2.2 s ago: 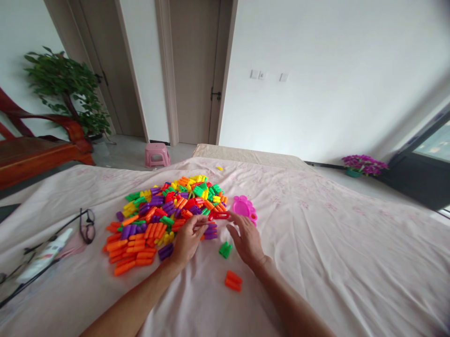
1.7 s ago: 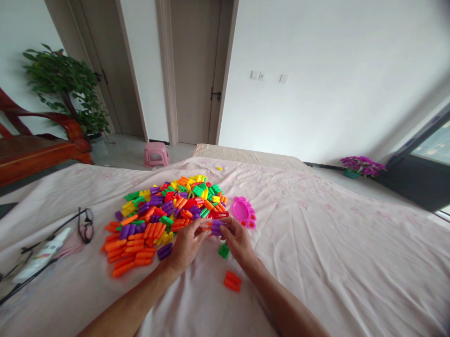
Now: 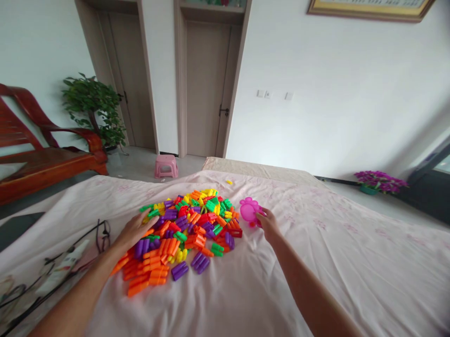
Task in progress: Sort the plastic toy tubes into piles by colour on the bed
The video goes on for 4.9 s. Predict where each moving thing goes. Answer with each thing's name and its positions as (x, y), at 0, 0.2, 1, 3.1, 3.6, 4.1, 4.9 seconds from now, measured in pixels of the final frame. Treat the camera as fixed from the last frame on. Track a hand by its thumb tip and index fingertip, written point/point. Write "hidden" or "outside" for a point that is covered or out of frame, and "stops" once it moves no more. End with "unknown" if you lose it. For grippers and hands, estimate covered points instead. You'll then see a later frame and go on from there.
pink paw-shaped plastic dish: (250, 211) (243, 206) hidden (223, 195) (225, 202) (246, 225) (238, 214)
heap of colourful plastic toy tubes: (183, 234) (184, 234) (197, 246) (195, 248) (189, 250) (196, 250) (207, 248)
left hand: (156, 216)/(152, 210) (164, 216)/(161, 208) (211, 222)/(212, 206) unknown
right hand: (256, 213)/(259, 208) (248, 209)/(249, 203) (231, 220)/(231, 216) (229, 204)/(225, 195) (236, 205)/(234, 195) (254, 230)/(251, 221) (235, 227)/(229, 214)

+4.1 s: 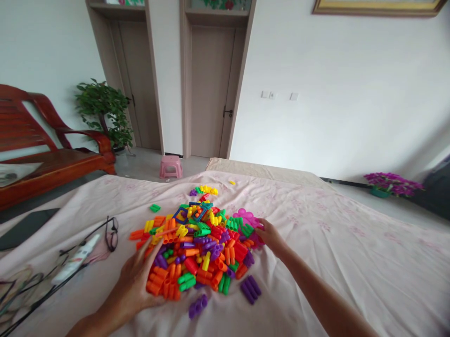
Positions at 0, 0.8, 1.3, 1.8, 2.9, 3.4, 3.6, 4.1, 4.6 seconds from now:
pink paw-shaped plastic dish: (247, 226) (239, 214) (234, 206) (264, 255) (235, 201) (244, 193) (241, 179) (232, 183) (211, 187)
heap of colourful plastic toy tubes: (198, 248) (209, 247) (211, 251) (210, 245) (204, 228) (202, 230) stops
small yellow toy tube: (232, 183) (232, 183) (232, 183) (232, 183) (232, 183) (232, 183) (232, 183) (231, 196) hidden
left hand: (163, 293)/(159, 241) (213, 230)/(208, 210) (199, 231)/(197, 207) (213, 331)/(220, 274) (187, 203)/(189, 194) unknown
right hand: (255, 230)/(253, 222) (237, 227)/(231, 214) (244, 211)/(242, 201) (275, 259)/(271, 249) (246, 208)/(243, 197) (251, 195)/(248, 189) (248, 180)/(246, 177) (241, 182)/(237, 182) (220, 187)/(216, 188)

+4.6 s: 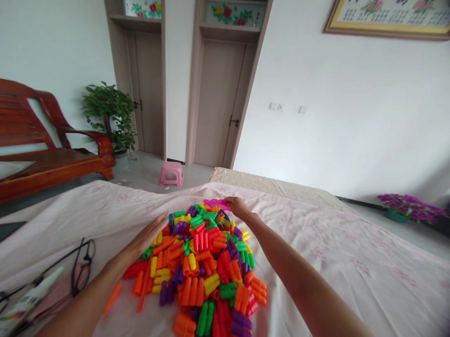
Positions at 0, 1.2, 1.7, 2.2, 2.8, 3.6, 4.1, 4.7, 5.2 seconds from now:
pink paw-shaped plastic dish: (217, 204) (248, 235) hidden hidden (240, 237) (283, 284) (250, 264) (246, 227) (305, 297)
heap of colourful plastic toy tubes: (200, 264) (206, 290) (207, 296) (213, 306) (215, 318) (209, 306) (215, 297) (218, 326) (214, 310)
left hand: (167, 220)/(170, 214) (217, 219)/(216, 223) (161, 289)/(165, 241) (207, 278)/(201, 235) (210, 280)/(222, 250) (156, 336)/(150, 275) (208, 318)/(201, 270) (208, 276)/(204, 238) outside
right hand: (227, 204)/(222, 205) (264, 238)/(258, 241) unknown

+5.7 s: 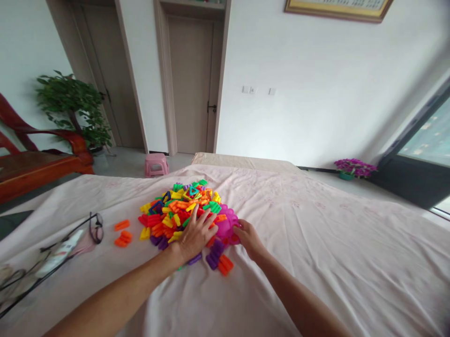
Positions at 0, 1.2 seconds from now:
pink paw-shaped plastic dish: (226, 225) (216, 201)
right hand: (233, 227)/(231, 228) (219, 207)/(219, 209)

